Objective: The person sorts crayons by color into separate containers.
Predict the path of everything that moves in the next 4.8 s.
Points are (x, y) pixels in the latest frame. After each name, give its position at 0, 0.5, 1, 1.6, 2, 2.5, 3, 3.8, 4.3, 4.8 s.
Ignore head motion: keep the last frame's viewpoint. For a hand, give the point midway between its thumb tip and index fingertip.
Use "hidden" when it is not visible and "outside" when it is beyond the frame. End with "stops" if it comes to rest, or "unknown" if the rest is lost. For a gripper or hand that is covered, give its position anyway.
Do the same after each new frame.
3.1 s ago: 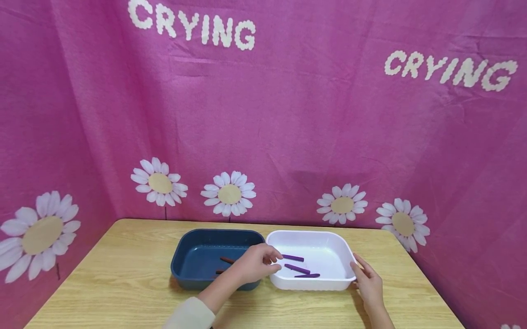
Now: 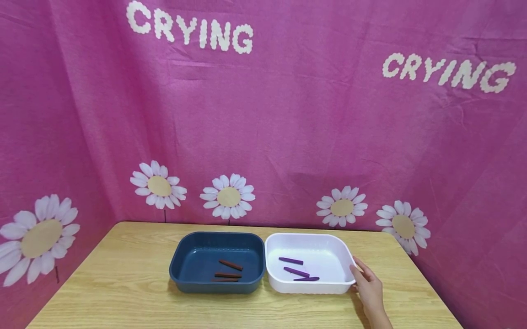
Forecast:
purple crayon: hidden hidden hidden (234, 299) (242, 283) (254, 266) (266, 253) (283, 246) (289, 246) (295, 250)

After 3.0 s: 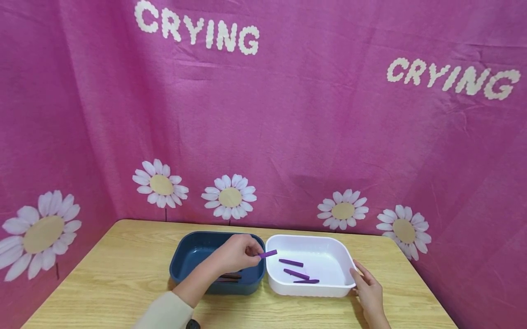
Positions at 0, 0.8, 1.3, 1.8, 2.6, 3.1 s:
purple crayon: (268, 254) (284, 247) (290, 247) (296, 252) (301, 269) (296, 279)
left hand: (264, 254) (281, 248) (287, 248) (293, 251) (299, 255) (298, 254)

